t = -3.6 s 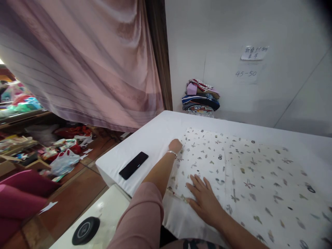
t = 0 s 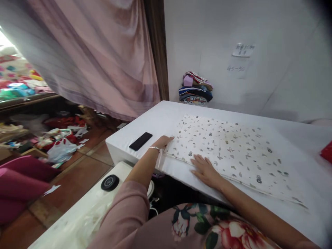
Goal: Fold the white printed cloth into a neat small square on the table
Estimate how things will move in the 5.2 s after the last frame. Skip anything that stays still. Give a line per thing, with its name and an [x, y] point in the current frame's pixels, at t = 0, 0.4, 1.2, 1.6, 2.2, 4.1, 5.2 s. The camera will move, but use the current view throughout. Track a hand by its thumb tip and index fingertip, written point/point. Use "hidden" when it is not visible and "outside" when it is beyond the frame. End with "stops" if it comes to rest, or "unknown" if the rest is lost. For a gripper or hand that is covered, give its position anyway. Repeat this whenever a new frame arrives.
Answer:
white printed cloth: [224, 147] [227, 149] [221, 150] [222, 148] [221, 145] [224, 144] [248, 147]
left hand: [175, 139]/[171, 143] [168, 148]/[165, 153] [166, 155]/[165, 151] [167, 152]/[165, 150] [164, 150]/[162, 148] [172, 128]/[175, 133] [241, 176]/[240, 166]
right hand: [193, 172]/[191, 160] [191, 167]/[189, 160] [172, 153]/[171, 155] [171, 157]/[169, 156] [187, 159]/[184, 154] [177, 136]/[176, 137] [294, 170]/[288, 169]

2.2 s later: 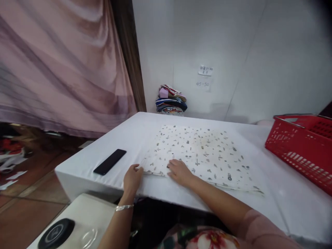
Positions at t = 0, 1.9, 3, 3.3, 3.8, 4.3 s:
white printed cloth: [198, 152] [201, 150] [220, 150] [221, 150] [224, 149] [222, 153]
left hand: [140, 168]/[138, 165] [149, 142]/[153, 146] [218, 179]/[217, 170] [219, 176]/[215, 169] [204, 168]/[208, 166] [201, 174]/[203, 169]
right hand: [167, 174]/[164, 168] [155, 150]/[154, 150] [254, 163]/[250, 164] [258, 160]/[254, 160] [258, 168]/[259, 167] [256, 182]/[260, 186]

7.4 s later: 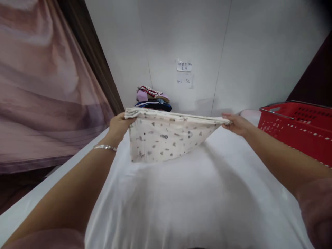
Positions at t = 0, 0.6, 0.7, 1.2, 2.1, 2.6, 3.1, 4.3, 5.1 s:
white printed cloth: [171, 135] [183, 153] [182, 153] [183, 156] [188, 155] [188, 155] [187, 154] [186, 154] [189, 157]
left hand: [137, 117]/[135, 115] [147, 168]/[146, 166] [147, 171]/[147, 168] [142, 176]/[148, 168] [166, 174]/[168, 172] [165, 173]/[167, 173] [181, 174]/[182, 174] [185, 171]/[186, 172] [155, 175]/[157, 177]
right hand: [224, 119]/[222, 114] [224, 164]/[222, 159] [224, 165]/[222, 161] [221, 168]/[218, 164] [193, 168]/[191, 169] [193, 169]/[191, 169] [193, 167]/[191, 169] [192, 173]/[188, 170] [193, 172]/[189, 172]

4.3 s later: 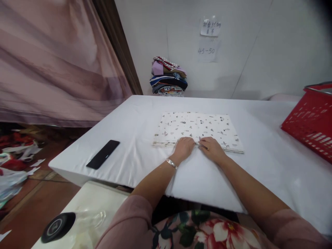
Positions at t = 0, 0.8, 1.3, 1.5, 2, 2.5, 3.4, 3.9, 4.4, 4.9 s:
white printed cloth: [197, 129] [200, 132] [201, 132] [196, 129] [194, 128] [192, 130] [192, 130] [194, 130] [199, 135] [198, 143]
left hand: [194, 144]/[195, 145] [166, 142]/[167, 145] [155, 141]/[154, 143] [155, 140]/[153, 140] [157, 142]/[156, 138] [157, 141]/[156, 137] [157, 143]/[156, 138] [162, 146]/[167, 139] [157, 148]/[164, 146] [167, 154]/[170, 148]
right hand: [201, 146]/[197, 144] [202, 146]/[198, 146] [201, 147]/[197, 145] [201, 146]/[196, 145] [203, 144]/[199, 142] [239, 142]/[242, 150] [235, 145]/[242, 152] [234, 142]/[238, 144] [247, 150]/[249, 147] [236, 153]/[233, 143]

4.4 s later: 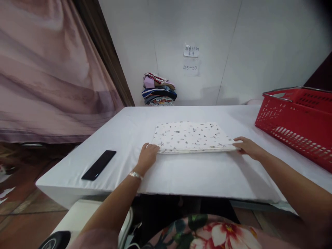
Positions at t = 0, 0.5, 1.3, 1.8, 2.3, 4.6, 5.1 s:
white printed cloth: [191, 137] [190, 144] [187, 147] [188, 147] [189, 145] [212, 135] [212, 138]
left hand: [154, 153]/[160, 150] [164, 156]/[166, 151] [172, 140]/[168, 134] [171, 139]/[168, 133] [158, 142]/[153, 143] [234, 145]/[227, 135] [234, 152]/[228, 144]
right hand: [232, 145]/[233, 143] [223, 149]/[220, 141] [189, 134]/[189, 129] [190, 133]/[190, 128] [192, 143]/[191, 137] unknown

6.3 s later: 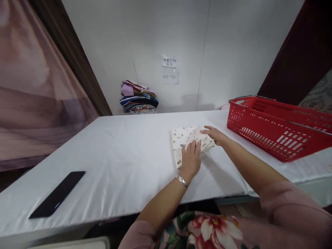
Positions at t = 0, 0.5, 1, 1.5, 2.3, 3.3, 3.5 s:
white printed cloth: [189, 144] [170, 138] [141, 148] [135, 120] [167, 150] [160, 155] [158, 154]
left hand: [199, 158]/[199, 142] [163, 129]/[155, 123] [118, 144]/[117, 143] [129, 103]/[127, 98] [186, 171]/[192, 161] [139, 159]/[137, 155] [155, 168]/[153, 160]
right hand: [200, 132]/[203, 127] [171, 111]/[173, 108] [189, 141]/[187, 142] [197, 151]/[194, 152] [191, 151]/[191, 149] [187, 139]/[186, 138] [180, 136]/[181, 137]

